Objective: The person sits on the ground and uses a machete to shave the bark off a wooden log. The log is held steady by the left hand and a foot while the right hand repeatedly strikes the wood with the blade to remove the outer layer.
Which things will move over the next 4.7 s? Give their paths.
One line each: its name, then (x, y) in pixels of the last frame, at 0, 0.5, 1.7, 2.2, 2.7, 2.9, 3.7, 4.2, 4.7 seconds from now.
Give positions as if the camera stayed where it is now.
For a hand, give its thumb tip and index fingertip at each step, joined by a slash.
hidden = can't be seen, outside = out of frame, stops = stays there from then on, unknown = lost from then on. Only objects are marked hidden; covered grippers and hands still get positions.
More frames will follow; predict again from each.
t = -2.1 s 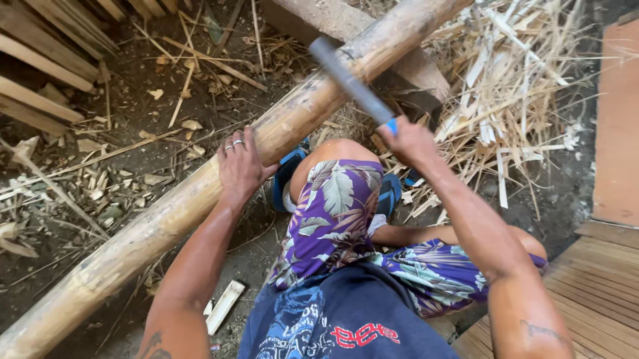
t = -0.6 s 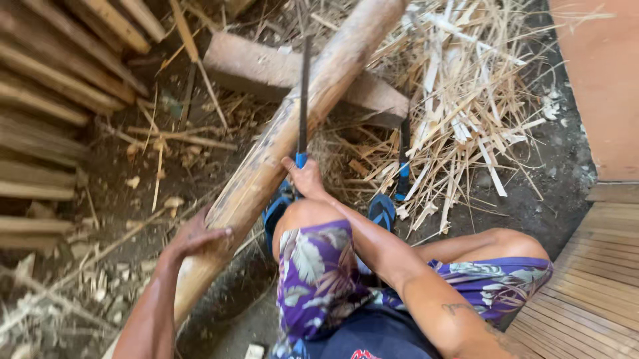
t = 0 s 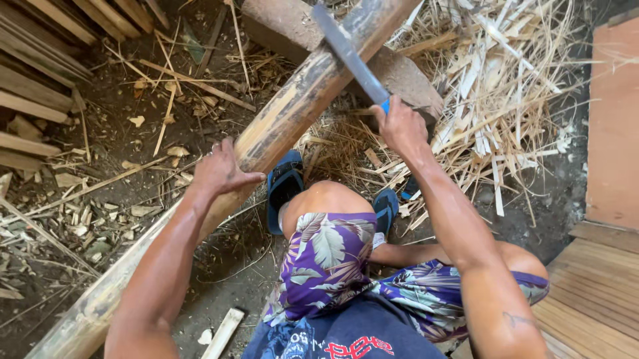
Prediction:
long bamboo log: (255, 150) (246, 155) (236, 159) (243, 166) (248, 167) (246, 166) (250, 165) (252, 172) (253, 165)
machete with blue handle: (357, 66) (312, 123) (394, 48) (310, 122) (310, 127) (350, 81) (430, 50) (319, 153) (361, 85)
left hand: (264, 179)/(231, 141) (265, 182)/(227, 141) (248, 178)/(221, 140) (253, 188)/(226, 151) (263, 192)/(228, 155) (265, 191)/(227, 154) (267, 194)/(230, 155) (268, 197)/(230, 158) (268, 198)/(232, 162)
right hand: (372, 106)/(391, 104) (359, 137)/(378, 129) (402, 91)/(406, 95) (343, 154)/(362, 148) (351, 153)/(367, 145) (376, 114)/(400, 109) (435, 91)/(441, 94) (360, 154)/(380, 144) (390, 112)/(410, 114)

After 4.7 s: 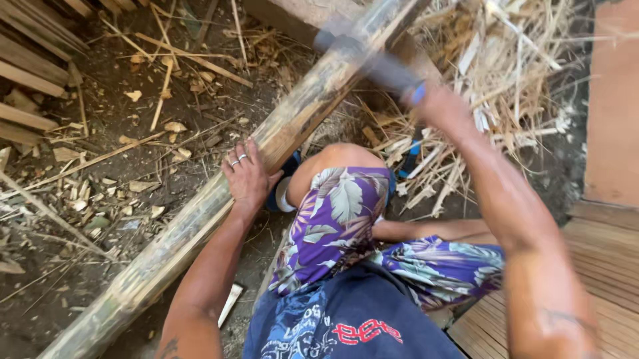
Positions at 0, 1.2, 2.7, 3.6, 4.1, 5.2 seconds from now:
long bamboo log: (268, 147) (297, 117) (255, 145) (255, 145) (258, 145) (259, 151)
machete with blue handle: (377, 70) (324, 46) (404, 28) (357, 66) (340, 123) (446, 31)
left hand: (280, 180)/(247, 142) (274, 154)/(256, 124) (260, 167)/(236, 128) (266, 171)/(232, 133) (269, 170)/(234, 130) (272, 173)/(237, 140)
right hand: (406, 96)/(424, 100) (329, 105)/(354, 98) (413, 72)/(426, 83) (378, 100)/(395, 103) (379, 133)/(398, 132) (441, 79)/(445, 96)

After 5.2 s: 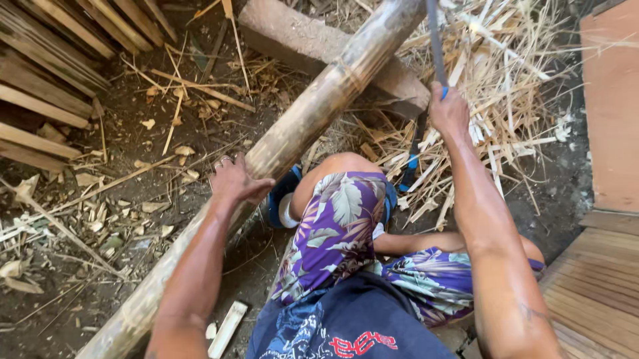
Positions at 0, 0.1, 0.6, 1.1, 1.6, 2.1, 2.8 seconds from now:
long bamboo log: (262, 165) (263, 166) (264, 164) (268, 169) (269, 167) (271, 170) (275, 169)
machete with blue handle: (435, 42) (408, 57) (367, 92) (422, 57) (344, 119) (346, 115) (390, 73)
left hand: (275, 185)/(240, 155) (274, 187)/(245, 158) (278, 190)/(243, 153) (280, 195)/(245, 157) (279, 195)/(245, 160) (283, 195)/(249, 163) (287, 197)/(253, 164)
right hand: (434, 87)/(440, 102) (420, 102)/(431, 113) (385, 135)/(402, 132) (428, 100)/(434, 118) (379, 144)/(393, 147) (377, 139)/(398, 138) (409, 102)/(433, 109)

